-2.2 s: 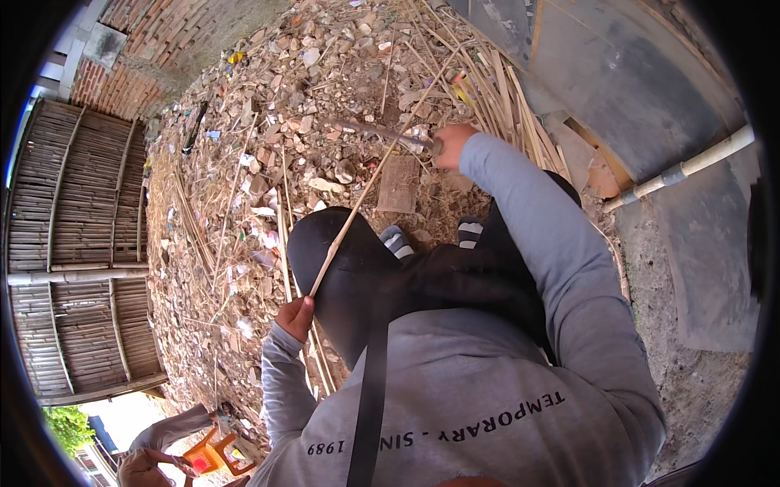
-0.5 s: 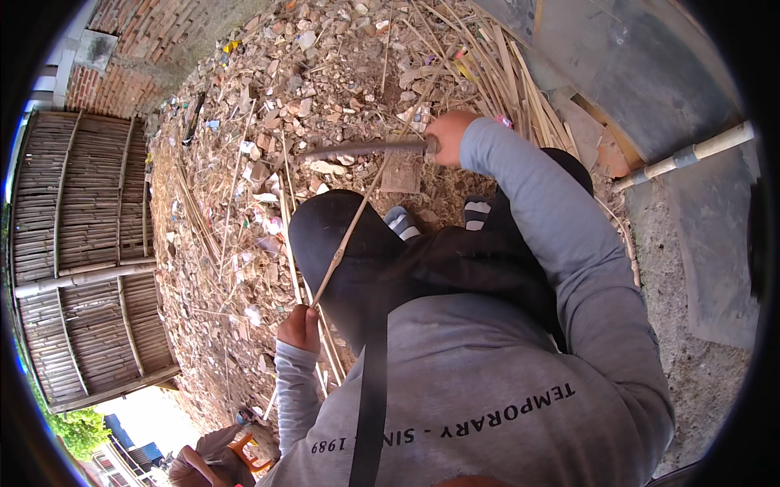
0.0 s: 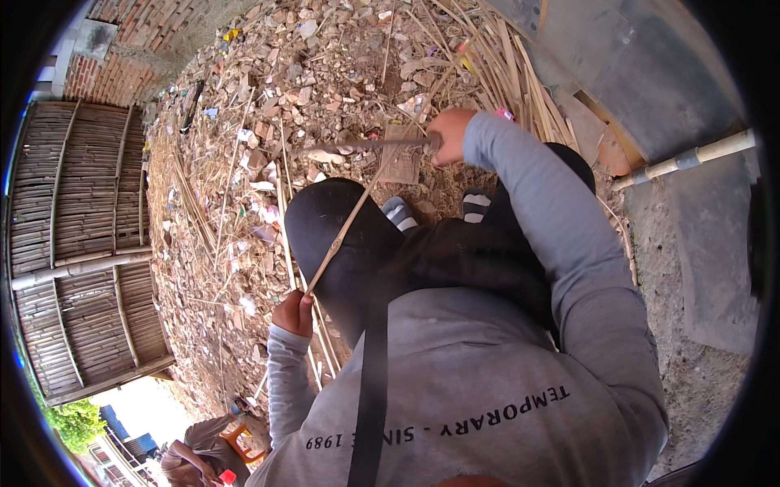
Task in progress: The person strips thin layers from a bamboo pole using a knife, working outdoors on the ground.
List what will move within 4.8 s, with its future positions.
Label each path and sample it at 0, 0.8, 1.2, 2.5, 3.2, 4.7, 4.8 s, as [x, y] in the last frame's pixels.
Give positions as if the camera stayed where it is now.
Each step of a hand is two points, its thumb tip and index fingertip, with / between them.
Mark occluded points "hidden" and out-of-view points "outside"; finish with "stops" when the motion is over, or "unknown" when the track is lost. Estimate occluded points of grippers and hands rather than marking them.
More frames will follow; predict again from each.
long machete knife: [378, 144] [378, 123] [380, 114] [384, 114] [367, 149] [409, 65] [410, 64]
thin bamboo strip with a node: [345, 229] [351, 183] [346, 180] [357, 190] [360, 198] [256, 255] [285, 270]
left hand: [307, 295]/[306, 305] [319, 291]/[305, 297] [316, 288]/[307, 300] [313, 285]/[319, 304] [316, 287]/[317, 304] [281, 334]/[267, 336] [285, 333]/[266, 332]
right hand: [439, 154]/[439, 134] [441, 144]/[444, 132] [437, 134]/[438, 115] [437, 146]/[440, 127] [432, 160]/[434, 139] [455, 106]/[464, 80] [456, 106]/[466, 80]

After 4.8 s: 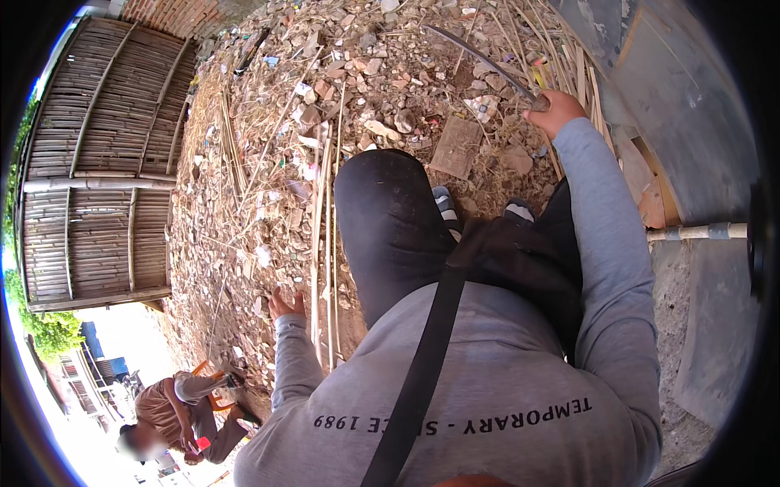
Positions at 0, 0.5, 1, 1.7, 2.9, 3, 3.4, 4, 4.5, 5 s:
long machete knife: [492, 63] [600, 72] hidden hidden [641, 275] [645, 277] [680, 283] [703, 312] [715, 387] [734, 352]
long pale bamboo strip: hidden hidden hidden hidden hidden hidden [630, 218] [675, 243] [694, 257] [660, 154]
left hand: [296, 293]/[277, 287] [356, 315]/[358, 317] [363, 271]/[365, 272] [350, 279]/[353, 280] [350, 268]/[355, 271] [351, 264]/[356, 269] [356, 256]/[362, 259] [346, 241]/[353, 243] [347, 212]/[353, 213] [406, 149]/[363, 101]
right hand: [527, 116]/[540, 94] [594, 111]/[608, 105] [599, 261]/[602, 261] [586, 286]/[595, 282] [643, 323]/[651, 316] [649, 328]/[657, 321] [670, 334]/[676, 330] [691, 375]/[698, 372] [684, 441]/[691, 440] [694, 406]/[704, 404]

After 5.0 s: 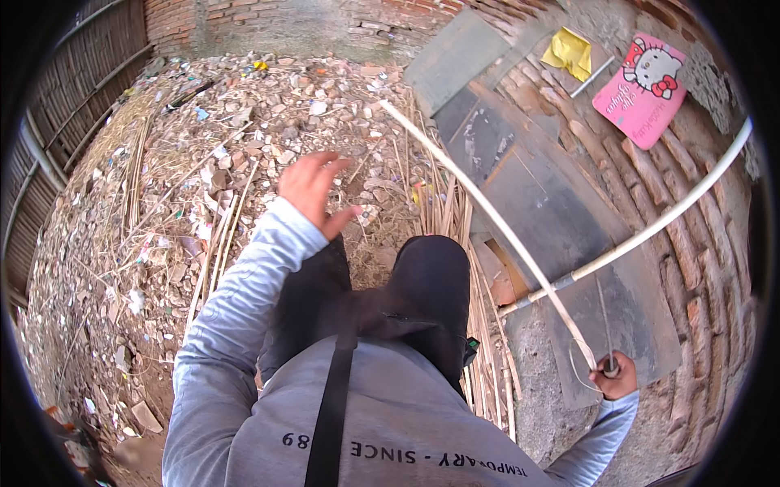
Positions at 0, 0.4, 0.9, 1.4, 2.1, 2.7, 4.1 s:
long machete knife: [606, 326] [550, 260] [427, 87] [339, 185] [334, 194] [331, 202] [340, 204]
long pale bamboo strip: [506, 231] [345, 206] [272, 198] [297, 224] [294, 238] [292, 242] [298, 253]
left hand: [348, 204]/[336, 163] [302, 205]/[297, 177] [218, 269]/[214, 277] [257, 273]/[248, 286] stops
right hand: [593, 375]/[601, 368] [537, 290]/[543, 274] [450, 138]/[464, 134] [377, 212]/[386, 203] [368, 231]/[372, 223] [369, 233]/[372, 220] [377, 239]/[380, 227]

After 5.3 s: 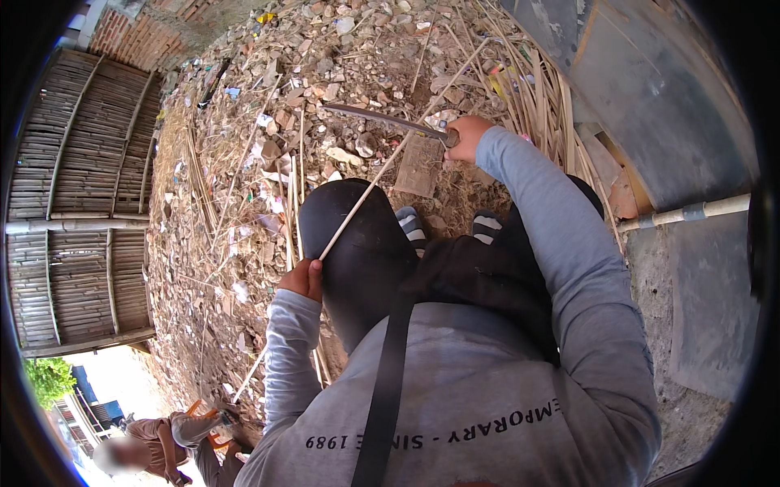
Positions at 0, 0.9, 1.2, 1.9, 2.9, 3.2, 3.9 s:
long machete knife: [392, 121] [395, 111] [366, 166] [399, 111] [397, 127] [385, 150] [363, 169]
right hand: [444, 157]/[447, 140] [447, 150]/[449, 138] [438, 170]/[439, 154] [449, 151]/[451, 132] [455, 159]/[458, 143] [445, 178]/[446, 161] [435, 177]/[437, 161]

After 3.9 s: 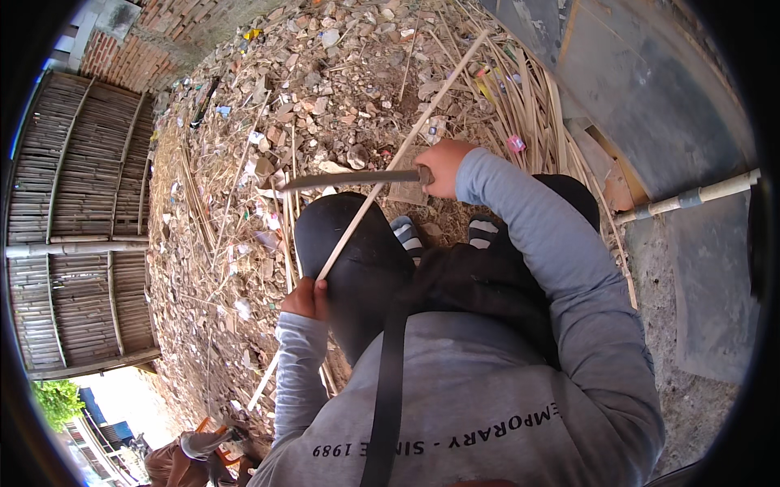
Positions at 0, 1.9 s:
long machete knife: [358, 178] [367, 158]
right hand: [432, 183]/[433, 168] [433, 172]/[437, 153]

